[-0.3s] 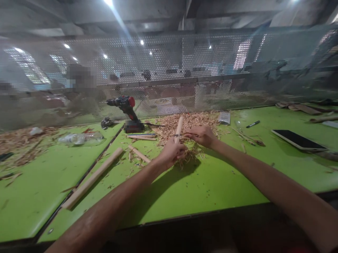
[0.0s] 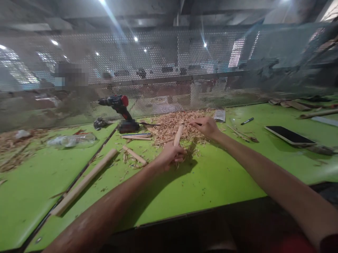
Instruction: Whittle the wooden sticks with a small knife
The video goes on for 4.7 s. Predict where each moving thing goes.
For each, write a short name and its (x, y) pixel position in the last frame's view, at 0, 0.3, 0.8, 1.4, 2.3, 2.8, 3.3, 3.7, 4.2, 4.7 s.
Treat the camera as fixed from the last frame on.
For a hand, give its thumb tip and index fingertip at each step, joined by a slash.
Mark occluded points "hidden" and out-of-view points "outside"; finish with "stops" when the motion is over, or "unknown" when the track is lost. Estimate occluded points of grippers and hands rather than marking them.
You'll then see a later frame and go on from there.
pale whittled wooden stick: (178, 138) (177, 139) (175, 133) (186, 133) (172, 129) (175, 134) (183, 133) (171, 129) (172, 129) (175, 131)
small carving knife: (192, 124) (189, 125) (202, 120) (216, 114) (179, 136) (185, 129) (215, 114) (193, 123) (181, 136) (187, 126)
left hand: (188, 153)/(178, 145) (188, 152)/(177, 144) (185, 149)/(176, 142) (192, 154)/(181, 146) (185, 143)/(175, 141) (188, 150)/(175, 141) (195, 151)/(180, 146) (189, 141)/(177, 141) (188, 135)/(178, 142) (189, 139)/(179, 141)

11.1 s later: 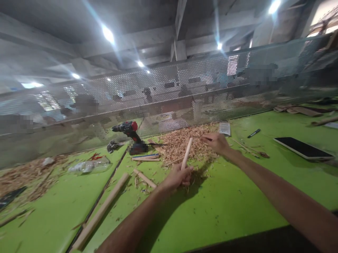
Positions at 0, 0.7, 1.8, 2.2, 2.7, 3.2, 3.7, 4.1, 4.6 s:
pale whittled wooden stick: (186, 156) (171, 155) (159, 232) (157, 247) outside outside outside outside outside
small carving knife: (204, 138) (184, 158) (202, 147) (176, 239) outside (219, 151) outside (212, 153) outside
left hand: (198, 168)/(188, 169) (186, 164)/(179, 169) outside outside outside outside unknown
right hand: (201, 136)/(202, 139) (181, 159)/(179, 160) (192, 145)/(197, 153) (176, 246)/(173, 239) outside/(185, 243) (207, 151)/(204, 153) outside (204, 158)/(204, 158) outside

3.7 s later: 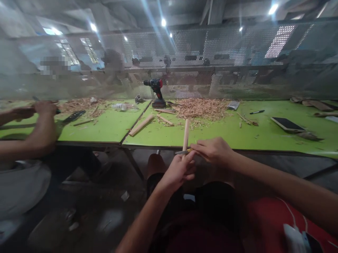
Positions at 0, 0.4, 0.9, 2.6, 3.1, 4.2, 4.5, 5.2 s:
pale whittled wooden stick: (185, 141) (184, 147) (181, 140) (183, 146) (185, 143) (188, 149) (188, 147) (187, 152)
small carving knife: (189, 150) (217, 108) (186, 150) hidden (190, 153) (208, 137) (190, 157) (197, 130)
left hand: (200, 151)/(192, 159) (194, 157)/(183, 166) (194, 148)/(186, 158) (198, 154)/(188, 163) (198, 152)/(191, 161) (197, 158)/(188, 169) (198, 158)/(192, 167) (197, 162)/(187, 172)
right hand: (193, 150)/(192, 150) (211, 109)/(210, 112) (188, 152)/(185, 150) unknown

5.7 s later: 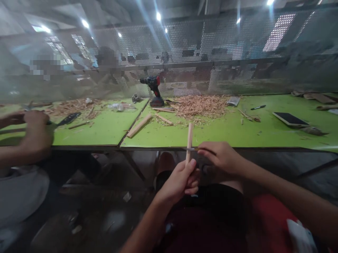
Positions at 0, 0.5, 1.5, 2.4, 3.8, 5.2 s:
pale whittled wooden stick: (189, 147) (186, 143) (189, 151) (187, 148) (188, 152) (188, 156)
small carving knife: (199, 149) (191, 148) (227, 109) (193, 153) (194, 154) (201, 131)
left hand: (200, 157)/(192, 169) (198, 154)/(188, 164) (201, 161)/(191, 171) (200, 162)/(193, 167) (199, 166)/(192, 173) (202, 172)/(189, 177)
right hand: (199, 149)/(197, 153) (193, 148)/(195, 146) (223, 103)/(224, 111) (193, 153)/(192, 149) (195, 154)/(194, 149) (202, 131)/(200, 129)

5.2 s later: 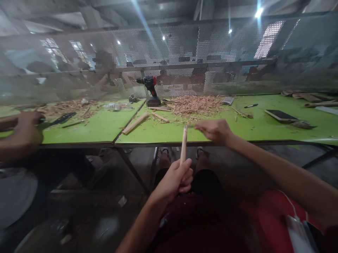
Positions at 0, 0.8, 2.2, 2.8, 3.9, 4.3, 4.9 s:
pale whittled wooden stick: (184, 148) (187, 143) (184, 145) (188, 152) (185, 150) (183, 152) (193, 162)
small carving knife: (197, 126) (192, 154) (192, 145) (213, 109) (191, 148) (190, 143) (208, 144)
left hand: (197, 160)/(186, 170) (201, 155)/(193, 163) (195, 154)/(187, 164) (195, 163)/(187, 173) (197, 162)/(188, 172) (195, 165)/(187, 177) (196, 172)/(193, 188)
right hand: (197, 125)/(196, 125) (195, 155)/(193, 152) (192, 144)/(191, 142) (207, 110)/(207, 112) (192, 147)/(190, 145) (190, 138)/(191, 136) (207, 144)/(202, 144)

